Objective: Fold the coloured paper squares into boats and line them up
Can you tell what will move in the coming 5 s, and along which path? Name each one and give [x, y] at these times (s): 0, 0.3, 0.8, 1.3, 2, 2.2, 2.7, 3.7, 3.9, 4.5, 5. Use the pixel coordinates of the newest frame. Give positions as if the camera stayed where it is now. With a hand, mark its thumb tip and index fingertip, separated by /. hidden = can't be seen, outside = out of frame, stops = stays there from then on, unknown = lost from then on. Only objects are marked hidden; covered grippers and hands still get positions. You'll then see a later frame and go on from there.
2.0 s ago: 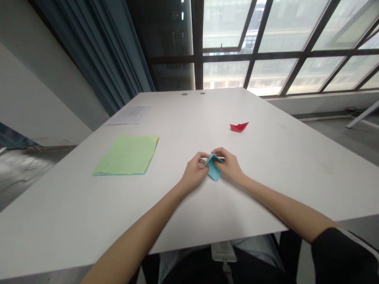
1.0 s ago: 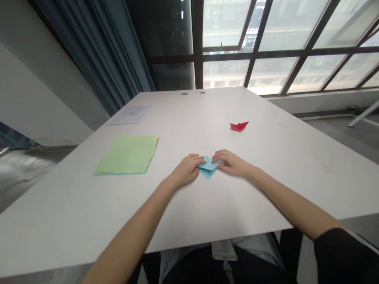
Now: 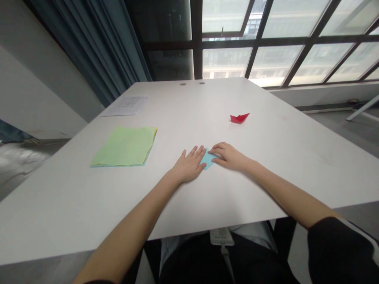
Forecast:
light blue origami paper boat: [207, 159] [206, 158] [205, 159] [207, 160] [207, 161] [206, 160] [207, 160] [209, 151] [208, 156] [208, 157] [209, 159]
left hand: [205, 164]/[207, 151] [205, 164]/[207, 151] [202, 170]/[204, 157] [201, 158]/[203, 159] [199, 158]/[204, 157] [196, 158]/[202, 158] [196, 163]/[203, 157] [199, 152]/[200, 150] [199, 155]/[201, 154] [201, 157]/[203, 155] [203, 160]/[207, 158]
right hand: [213, 161]/[208, 153] [212, 160]/[208, 158] [214, 164]/[210, 159] [213, 158]/[211, 158] [213, 156]/[207, 154] [215, 156]/[209, 155] [216, 156]/[209, 154] [216, 149]/[214, 150] [216, 153]/[214, 151] [214, 156]/[213, 154] [216, 159]/[211, 157]

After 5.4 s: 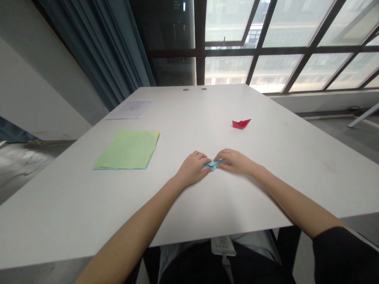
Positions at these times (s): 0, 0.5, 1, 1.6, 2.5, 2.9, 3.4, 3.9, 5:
light blue origami paper boat: [213, 165] [214, 165] [212, 163] [213, 153] [215, 154] [212, 153] [211, 154] [215, 161] [211, 153]
left hand: [212, 169]/[212, 164] [213, 167]/[213, 166] [214, 167]/[204, 163] [212, 158]/[210, 156] [208, 152]/[210, 150] [213, 154]/[209, 150] [214, 161]/[206, 148] [213, 157]/[213, 157] [209, 153]/[206, 150]
right hand: [219, 166]/[215, 163] [218, 164]/[216, 164] [218, 163]/[213, 159] [217, 159]/[218, 157] [221, 153]/[215, 148] [217, 154]/[214, 151] [217, 153]/[215, 149] [216, 154]/[215, 153] [216, 153]/[216, 155]

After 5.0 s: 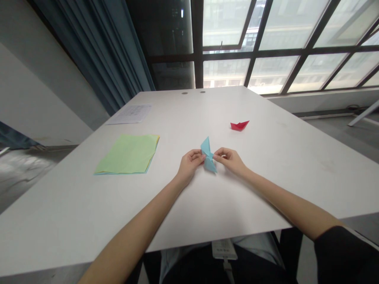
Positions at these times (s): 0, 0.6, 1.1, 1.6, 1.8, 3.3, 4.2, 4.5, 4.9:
light blue origami paper boat: [208, 156] [211, 161] [213, 160] [216, 160] [215, 160] [214, 156] [214, 164] stops
left hand: [206, 156]/[204, 153] [212, 160]/[203, 156] [213, 164]/[210, 163] [213, 164]/[211, 163] [212, 163]/[210, 164] [209, 158]/[204, 149] [212, 168]/[211, 162] stops
right hand: [213, 156]/[214, 158] [211, 158]/[212, 159] [212, 157]/[213, 156] [214, 154]/[216, 156] [218, 148]/[217, 151] [218, 154]/[216, 155] [217, 168]/[213, 159] [217, 167]/[212, 159] [217, 165]/[213, 163]

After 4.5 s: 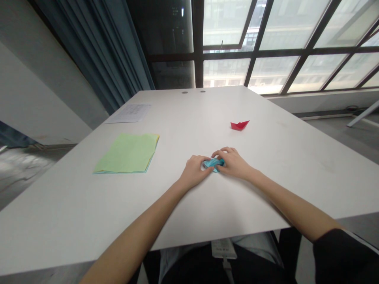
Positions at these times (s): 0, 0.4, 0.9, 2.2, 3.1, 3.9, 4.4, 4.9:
light blue origami paper boat: [214, 164] [214, 165] [220, 155] [241, 132] stops
light green paper square: [129, 153] [129, 153] [129, 153] [129, 153] [129, 153] [129, 153] [123, 150] [135, 125]
left hand: [212, 168]/[211, 161] [213, 168]/[211, 161] [204, 159]/[202, 155] [204, 164]/[201, 155] [204, 165]/[201, 155] [178, 150]/[172, 140] [149, 156]/[140, 154] [147, 137]/[145, 139]
right hand: [217, 166]/[212, 158] [217, 165]/[213, 162] [223, 155]/[221, 153] [245, 132]/[241, 130] [217, 165]/[213, 153] stops

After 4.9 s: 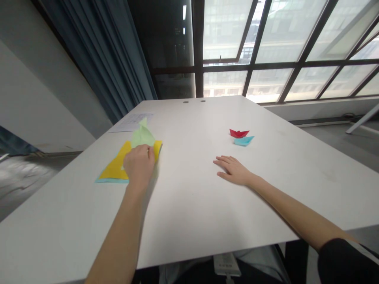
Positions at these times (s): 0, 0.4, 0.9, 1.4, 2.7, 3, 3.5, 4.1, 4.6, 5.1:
light green paper square: [142, 137] [194, 153] [205, 162] [211, 168] [211, 171] stops
left hand: [153, 148]/[150, 150] [203, 170]/[201, 173] [217, 182]/[220, 179] [189, 167]/[191, 165] [185, 164]/[189, 163] [182, 165]/[190, 167] [207, 174]/[208, 167] [207, 179]/[206, 164] [200, 186]/[195, 162] [195, 189]/[190, 161]
right hand: [219, 174]/[214, 162] [219, 171]/[216, 163] [218, 168]/[217, 166] [226, 167]/[220, 165] [232, 163]/[227, 161] [235, 162]/[226, 164] [220, 169]/[214, 166] [218, 178]/[214, 161] [223, 180]/[219, 160] [231, 188]/[221, 160]

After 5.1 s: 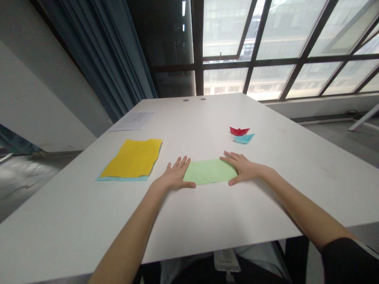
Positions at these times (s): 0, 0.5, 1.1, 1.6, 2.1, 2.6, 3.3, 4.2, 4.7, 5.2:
light green paper square: [210, 171] [209, 171] [215, 170] [217, 174] [210, 165] [210, 165] [209, 163] [211, 171] stops
right hand: [231, 185]/[221, 157] [226, 174]/[222, 168] [232, 147]/[231, 151] [231, 151]/[229, 148] [224, 164]/[221, 160] [228, 161]/[227, 152] [229, 160]/[227, 152] [222, 163]/[215, 161] [215, 172]/[209, 162] [219, 175]/[217, 158]

